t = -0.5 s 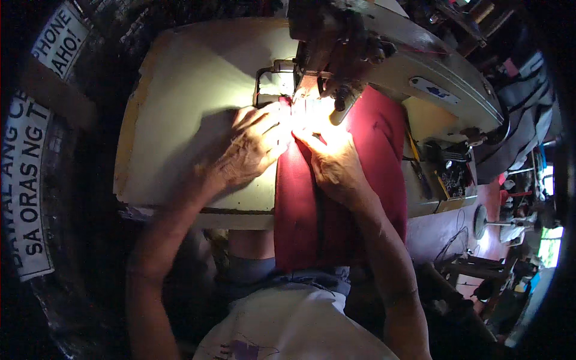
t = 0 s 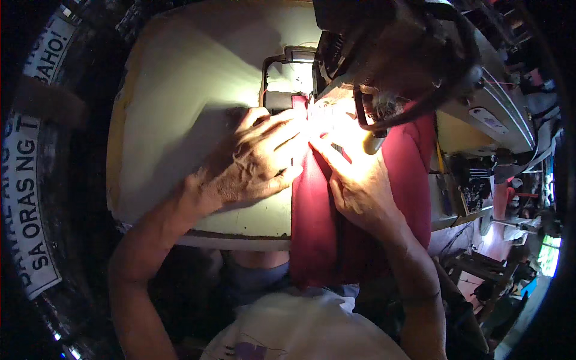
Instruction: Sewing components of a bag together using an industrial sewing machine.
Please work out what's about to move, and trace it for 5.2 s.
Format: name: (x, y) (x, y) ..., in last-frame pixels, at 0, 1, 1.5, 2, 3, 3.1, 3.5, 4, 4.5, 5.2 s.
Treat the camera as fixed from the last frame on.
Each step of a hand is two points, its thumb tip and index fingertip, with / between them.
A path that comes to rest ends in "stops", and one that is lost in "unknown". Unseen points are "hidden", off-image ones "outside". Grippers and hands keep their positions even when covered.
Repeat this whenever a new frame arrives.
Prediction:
red fabric bag panel with zipper: (358, 193) (365, 193) (364, 200) (373, 211) (372, 207) (371, 206) (369, 202) (368, 208) (369, 212) (368, 213)
dark sewing machine handwheel: (541, 144) (529, 143) (528, 156) stops
left hand: (299, 165)/(302, 142) (290, 156)/(301, 130) (295, 162)/(317, 152) (303, 173)/(312, 172) (307, 179)/(306, 175) (307, 182)/(303, 176) (306, 172)/(313, 165) (312, 205)/(301, 194) (299, 200)/(293, 196) (297, 201)/(296, 190)
right hand: (336, 166)/(318, 133) (498, 151)/(502, 138) (438, 249)/(455, 234) (295, 214)/(310, 219) (297, 204)/(310, 212) (298, 203)/(309, 212) (305, 206)/(314, 210) (306, 234)/(316, 234) (330, 261)/(331, 234) (358, 224)/(356, 207)

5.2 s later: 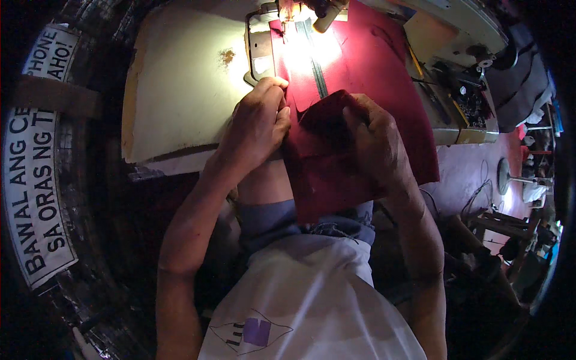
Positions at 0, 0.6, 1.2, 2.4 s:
right hand: (344, 115)/(341, 106) (338, 139)/(331, 118) (318, 177)/(315, 134) (313, 119)/(312, 96)

